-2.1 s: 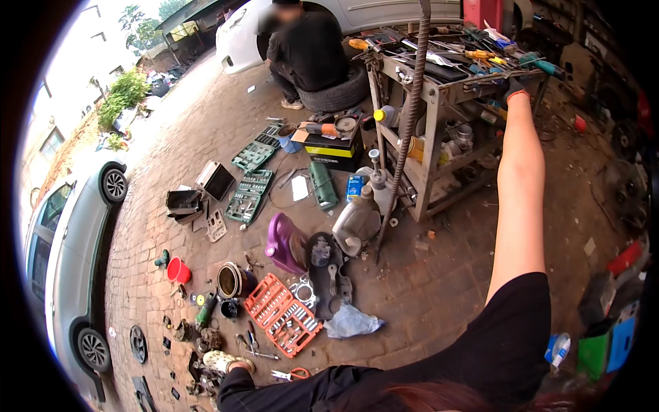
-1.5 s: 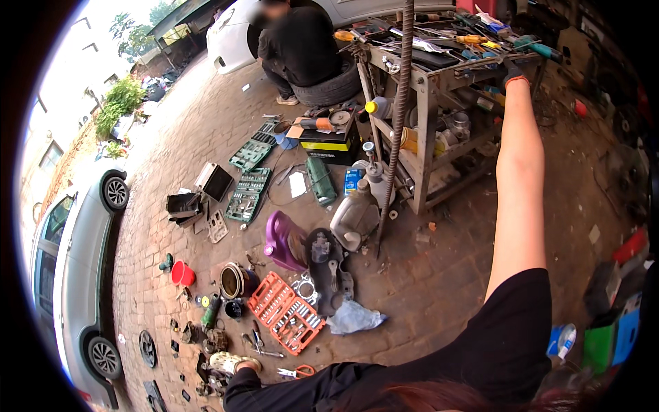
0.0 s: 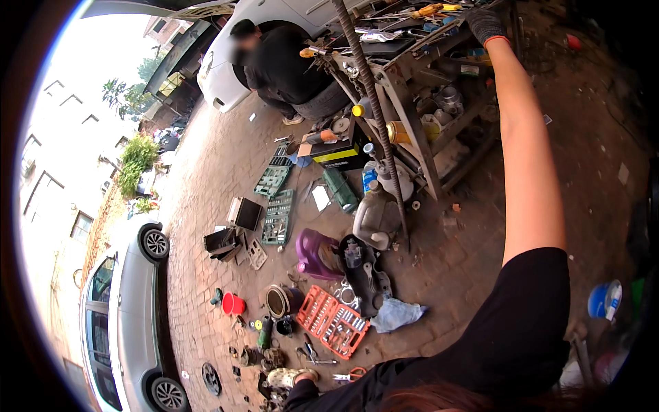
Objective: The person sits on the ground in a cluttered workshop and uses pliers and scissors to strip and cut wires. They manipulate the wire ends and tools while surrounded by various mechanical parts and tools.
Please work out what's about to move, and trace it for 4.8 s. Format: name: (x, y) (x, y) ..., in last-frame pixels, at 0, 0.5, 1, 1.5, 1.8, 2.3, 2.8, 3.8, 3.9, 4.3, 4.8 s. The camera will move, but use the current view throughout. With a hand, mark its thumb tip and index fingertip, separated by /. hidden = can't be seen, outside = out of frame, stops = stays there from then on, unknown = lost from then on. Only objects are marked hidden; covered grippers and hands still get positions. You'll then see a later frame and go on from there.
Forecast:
flat metal utility blade: hidden hidden hidden hidden hidden hidden hidden outside outside outside (294, 405)
left hand: (313, 373)/(309, 372) (312, 373)/(309, 372) (314, 369)/(312, 369) (314, 372)/(313, 372) (322, 377)/(323, 377) outside outside outside outside outside outside
right hand: (477, 24)/(467, 11) (483, 25)/(487, 20) (478, 9)/(479, 12) (488, 32)/(485, 32) (493, 115)/(489, 109) (283, 378)/(287, 380) outside outside outside outside (298, 407)/(298, 409)

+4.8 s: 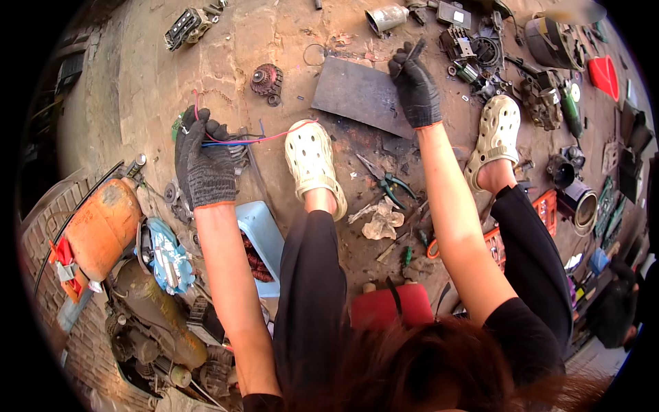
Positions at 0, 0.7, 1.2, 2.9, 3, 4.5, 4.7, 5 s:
bundle of red, blue and black wires: (211, 140) (322, 106) (355, 89) (371, 91) stops
flat metal utility blade: (416, 50) (444, 41) (408, 76) (394, 99) (395, 97) (378, 88) stops
left hand: (199, 122)/(197, 110) (321, 81)/(329, 72) (352, 88)/(341, 82) (364, 92)/(369, 86) (364, 91)/(368, 85) (366, 83)/(360, 81) stops
right hand: (408, 62)/(401, 52) (438, 54)/(430, 53) (412, 92)/(410, 97) (402, 104)/(401, 111) (402, 105)/(402, 108) (397, 97)/(380, 85) (400, 98)/(381, 85) (402, 100)/(381, 86)

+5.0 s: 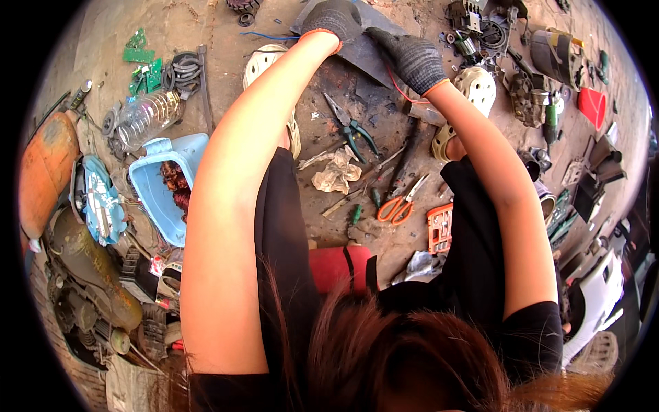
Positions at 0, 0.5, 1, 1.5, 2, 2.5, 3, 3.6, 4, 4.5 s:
flat metal utility blade: (368, 32) (370, 32) (371, 32) (371, 33) (372, 32) (371, 31) (374, 32) (381, 39) (359, 24) (363, 24)
left hand: (355, 22)/(347, 23) (355, 25)/(352, 24) (354, 25)/(351, 25) (361, 33)/(360, 27) (363, 28)/(359, 26) (364, 28)/(361, 26) (363, 27)/(361, 24) (361, 32)/(359, 29) (348, 14)/(345, 14) (346, 13)/(343, 13)
right hand: (389, 49)/(372, 29) (392, 49)/(373, 30) (394, 48)/(372, 30) (390, 50)/(377, 31) (385, 49)/(373, 31) (390, 49)/(374, 30) (390, 49)/(376, 32) (394, 56)/(381, 35) (379, 35)/(364, 22) (381, 37)/(367, 23)

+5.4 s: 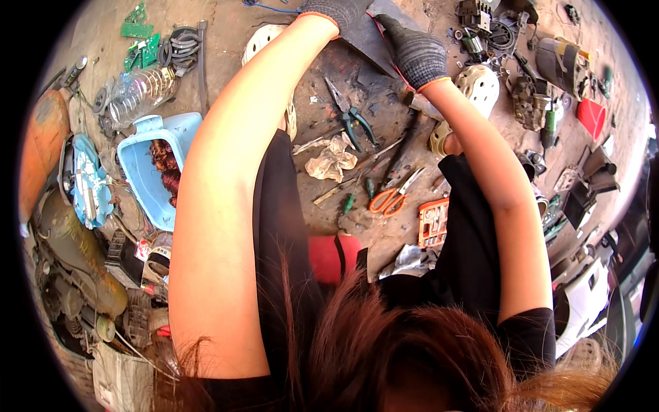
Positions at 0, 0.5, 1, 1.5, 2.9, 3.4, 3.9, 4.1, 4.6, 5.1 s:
bundle of red, blue and black wires: (368, 14) (363, 14) (363, 15) (363, 14) (360, 13) (356, 11) (349, 8) (349, 8) stops
flat metal utility blade: (378, 18) hidden hidden hidden (366, 11) hidden hidden hidden hidden (360, 5)
left hand: (357, 0)/outside (355, 2)/(351, 2) (355, 5)/(354, 3) (354, 2)/(353, 1) (353, 5)/(352, 3) outside stops
right hand: (392, 38)/(382, 18) (387, 25)/(381, 7) (389, 21)/(386, 5) (381, 28)/(374, 15) (385, 29)/(372, 14) (386, 33)/(376, 12) (371, 23)/(362, 5) (372, 23)/(362, 4) (377, 20)/(363, 5) (383, 21)/(365, 6)

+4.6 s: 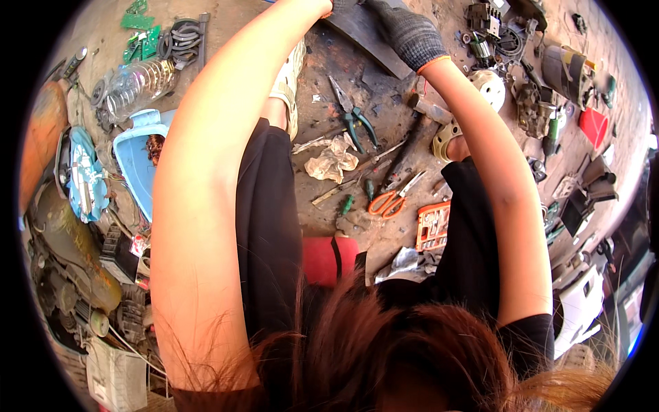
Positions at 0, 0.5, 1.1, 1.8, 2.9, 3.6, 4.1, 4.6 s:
bundle of red, blue and black wires: (359, 4) (360, 3) (361, 4) (363, 6) (366, 7) (382, 15) stops
flat metal utility blade: hidden (368, 4) (369, 5) (383, 11) (394, 18) (390, 16) (395, 18) (402, 24)
left hand: outside outside outside outside outside (376, 11)/(376, 7) stops
right hand: (384, 20)/(371, 4) (390, 22)/(373, 5) (394, 23)/(376, 6) (400, 29)/(386, 9) (410, 39)/(395, 17) (410, 38)/(394, 16) (409, 39)/(397, 17) (414, 43)/(403, 23)

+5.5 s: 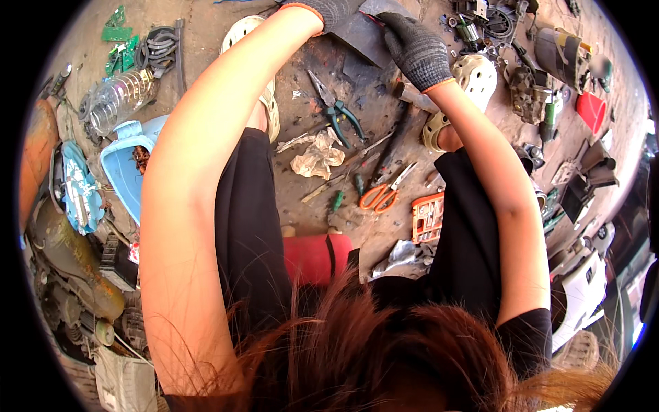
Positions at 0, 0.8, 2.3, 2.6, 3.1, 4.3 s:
bundle of red, blue and black wires: (364, 14) (349, 9) stops
flat metal utility blade: (379, 16) hidden (354, 5) (384, 7) hidden hidden
left hand: outside (339, 4)/(342, 1) stops
right hand: (387, 34)/(381, 14) (378, 25)/(360, 8) (361, 5)/(382, 6) (390, 23)/(395, 13) (380, 23)/(363, 6) (365, 4)/(382, 10)

